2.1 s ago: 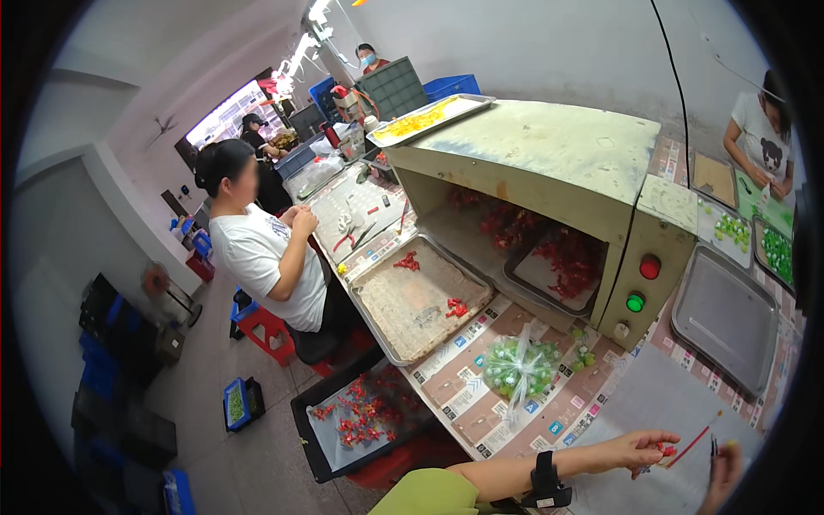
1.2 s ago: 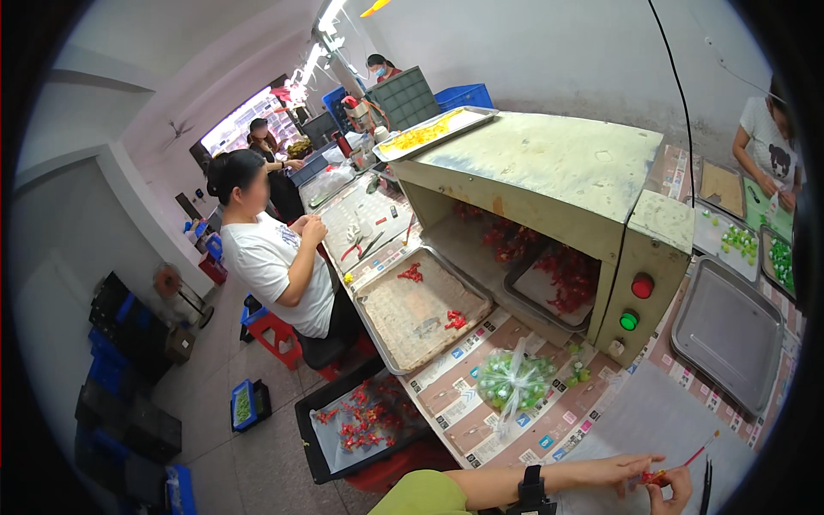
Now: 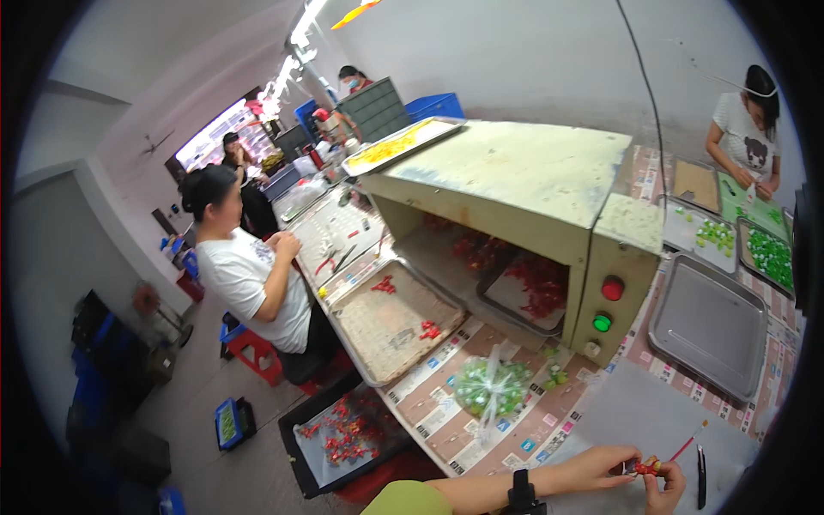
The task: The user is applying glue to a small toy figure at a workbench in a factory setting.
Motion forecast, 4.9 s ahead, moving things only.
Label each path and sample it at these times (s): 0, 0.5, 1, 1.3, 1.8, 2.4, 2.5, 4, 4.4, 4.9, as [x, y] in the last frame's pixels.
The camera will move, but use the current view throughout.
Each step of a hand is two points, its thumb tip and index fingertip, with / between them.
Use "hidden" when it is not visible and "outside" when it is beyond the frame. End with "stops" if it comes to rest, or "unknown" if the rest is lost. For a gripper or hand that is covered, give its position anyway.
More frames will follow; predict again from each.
red toy figure with amber ring and blue base: [644, 467] [635, 490] [627, 487] [625, 487] [626, 491] [616, 513] [615, 513] [629, 496] [633, 498] [612, 498]
left hand: [626, 478]/[635, 461] [610, 504]/[620, 485] [606, 499]/[612, 483] [609, 498]/[613, 482] [609, 505]/[613, 487] outside/[601, 507] outside/[601, 507] [609, 504]/[615, 492] [612, 504]/[620, 492] [598, 500]/[616, 487]
right hand: [645, 477]/[653, 469] [636, 497]/[645, 490] [628, 496]/[632, 492] [628, 495]/[633, 490] [631, 498]/[635, 495] outside/[623, 514] outside [628, 505]/[636, 499] [624, 507]/[635, 502] [617, 505]/[627, 498]

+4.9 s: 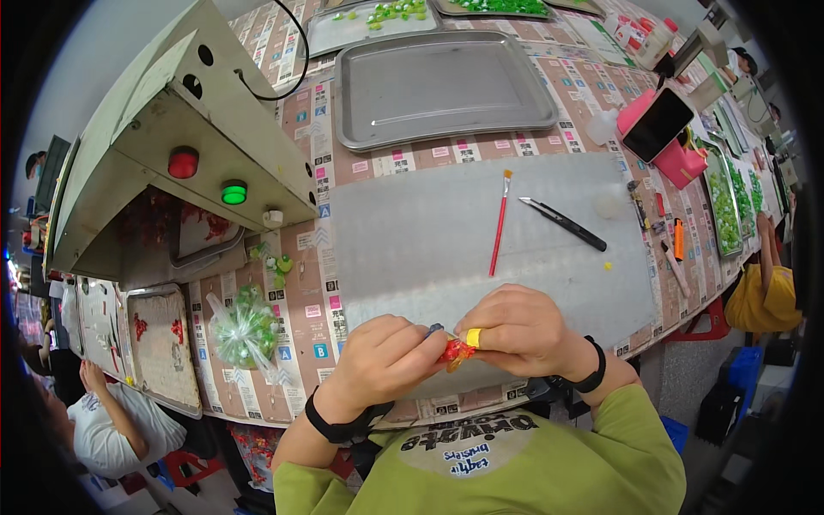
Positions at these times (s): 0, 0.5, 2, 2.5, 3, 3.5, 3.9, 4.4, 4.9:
red toy figure with amber ring and blue base: [453, 349] [461, 359] [492, 329] [492, 322] [489, 326] [488, 329] [493, 330] [494, 332] [502, 334]
left hand: [443, 356]/[441, 338] [442, 361]/[449, 349] [483, 351]/[463, 342] [483, 345]/[466, 334] [480, 347]/[460, 338] [481, 348]/[463, 337] [485, 349]/[465, 340] [486, 354]/[466, 344] [496, 359]/[480, 346]
right hand: [470, 351]/[471, 340] [487, 358]/[487, 355] [502, 331]/[504, 323] [501, 326]/[504, 319] [497, 332]/[498, 321] [499, 333]/[499, 322] [502, 333]/[504, 325] [506, 335]/[507, 327] [511, 338]/[513, 328]

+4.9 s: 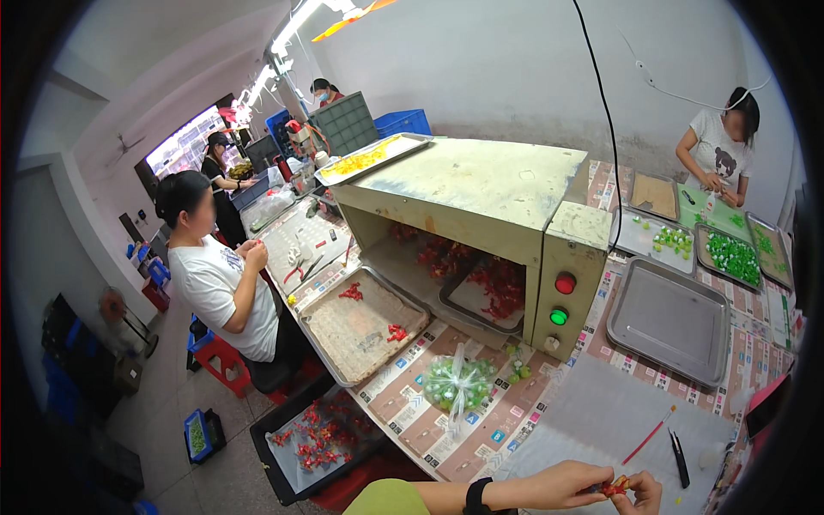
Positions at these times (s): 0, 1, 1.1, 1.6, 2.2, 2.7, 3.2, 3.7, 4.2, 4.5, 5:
red toy figure with amber ring and blue base: [614, 488] [612, 494] [611, 493] [609, 496] [611, 493] [608, 491] [601, 504] [572, 503] [574, 505] [581, 501] [579, 491]
left hand: [603, 498]/[600, 487] [600, 504]/[598, 494] [600, 503]/[599, 492] [597, 507]/[596, 495] [600, 503]/[598, 493] [597, 502]/[594, 491] [588, 513]/[592, 502] [560, 503]/[573, 492] [560, 501]/[579, 492] [564, 494]/[586, 467] [565, 497]/[583, 474]
right hand: [613, 496]/[619, 490] [612, 503]/[619, 498] [612, 502]/[619, 496] [609, 504]/[616, 500] [610, 502]/[617, 498] [608, 500]/[615, 497] [600, 509]/[608, 504] [585, 511]/[588, 506] [585, 513]/[591, 513] [594, 511]/[599, 510] [591, 500]/[596, 491]

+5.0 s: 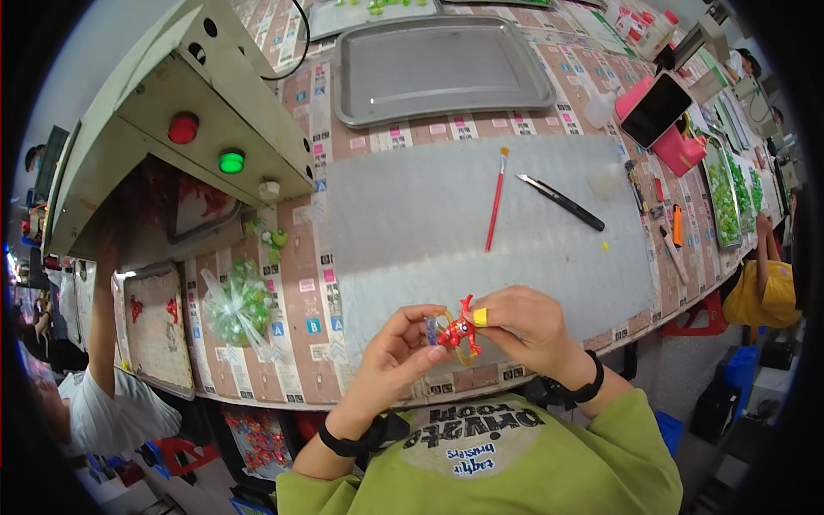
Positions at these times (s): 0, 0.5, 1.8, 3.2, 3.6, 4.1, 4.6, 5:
red toy figure with amber ring and blue base: [456, 331] [453, 324] [444, 321] [451, 323] [449, 324] [366, 343] [219, 450] hidden
left hand: [444, 351]/[442, 305] [448, 353]/[449, 307] [421, 325]/[441, 313] [442, 352]/[414, 292] [439, 355]/[426, 312] [363, 369]/[334, 335] [220, 442]/[209, 431] [117, 435]/[107, 415]
right hand: [483, 329]/[478, 319] [474, 316]/[464, 297] [466, 315]/[463, 302] [469, 316]/[467, 306] [470, 318]/[466, 308] [472, 284]/[460, 285] unknown

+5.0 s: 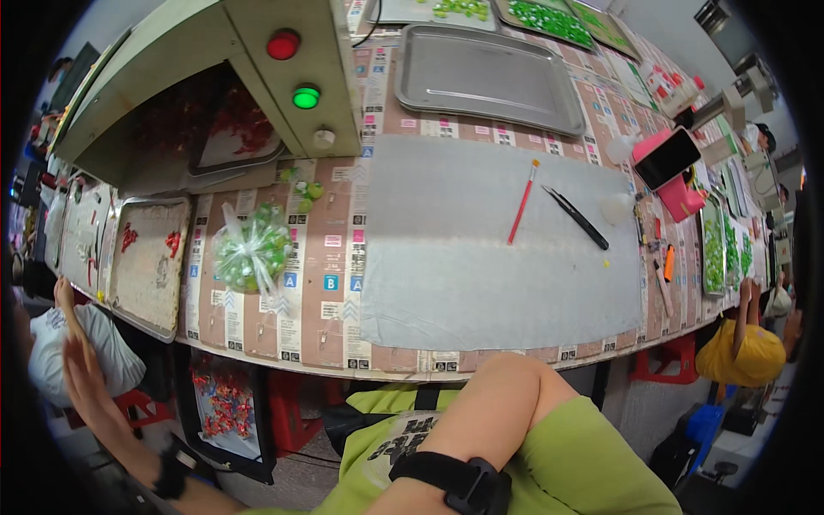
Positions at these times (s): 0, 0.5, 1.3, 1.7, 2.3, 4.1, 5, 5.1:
red toy figure with amber ring and blue base: hidden hidden hidden hidden hidden [423, 256] [483, 297] [471, 297]
left hand: [79, 363]/[73, 340] [192, 162]/[186, 149] [193, 296]/[184, 265] [148, 205]/[137, 186] [271, 142]/[255, 115] [432, 278]/[424, 238] [487, 330]/[460, 251] [482, 331]/[460, 256]

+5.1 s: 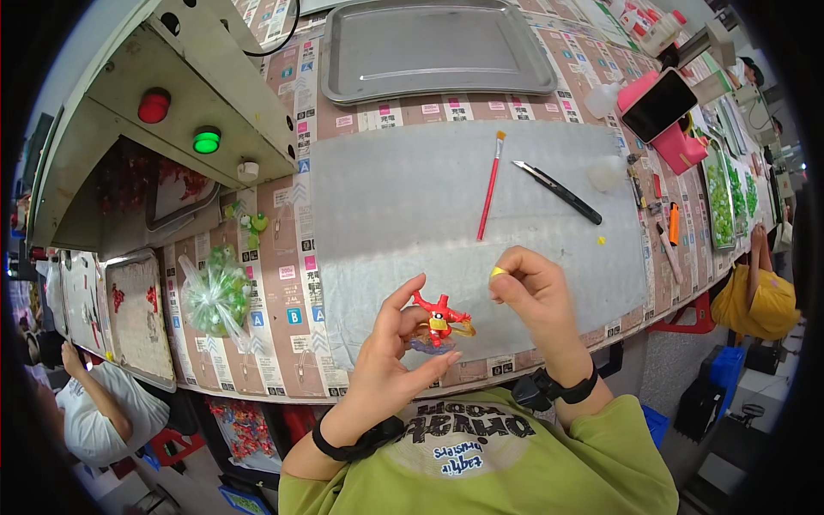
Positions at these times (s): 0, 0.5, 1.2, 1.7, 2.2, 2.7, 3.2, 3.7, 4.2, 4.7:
red toy figure with amber ring and blue base: [439, 322] [429, 330] [429, 332] [417, 324] [414, 320] [443, 337] [445, 341] [446, 342] [439, 322] [438, 346]
left hand: [456, 358]/[421, 276] [453, 361]/[427, 285] [445, 366]/[422, 288] [433, 357]/[406, 281] [431, 347]/[402, 277] [450, 362]/[436, 286] [450, 352]/[431, 286] [450, 355]/[439, 291] [453, 342]/[434, 290] [455, 359]/[450, 313]
right hand: [491, 286]/[493, 281] [455, 333]/[452, 319] [479, 328]/[485, 307] [625, 244]/[626, 242] [602, 242]/[608, 241] [454, 315]/[459, 318] [445, 305]/[449, 342] [446, 307]/[447, 356] [458, 337]/[462, 308] [463, 342]/[464, 325]

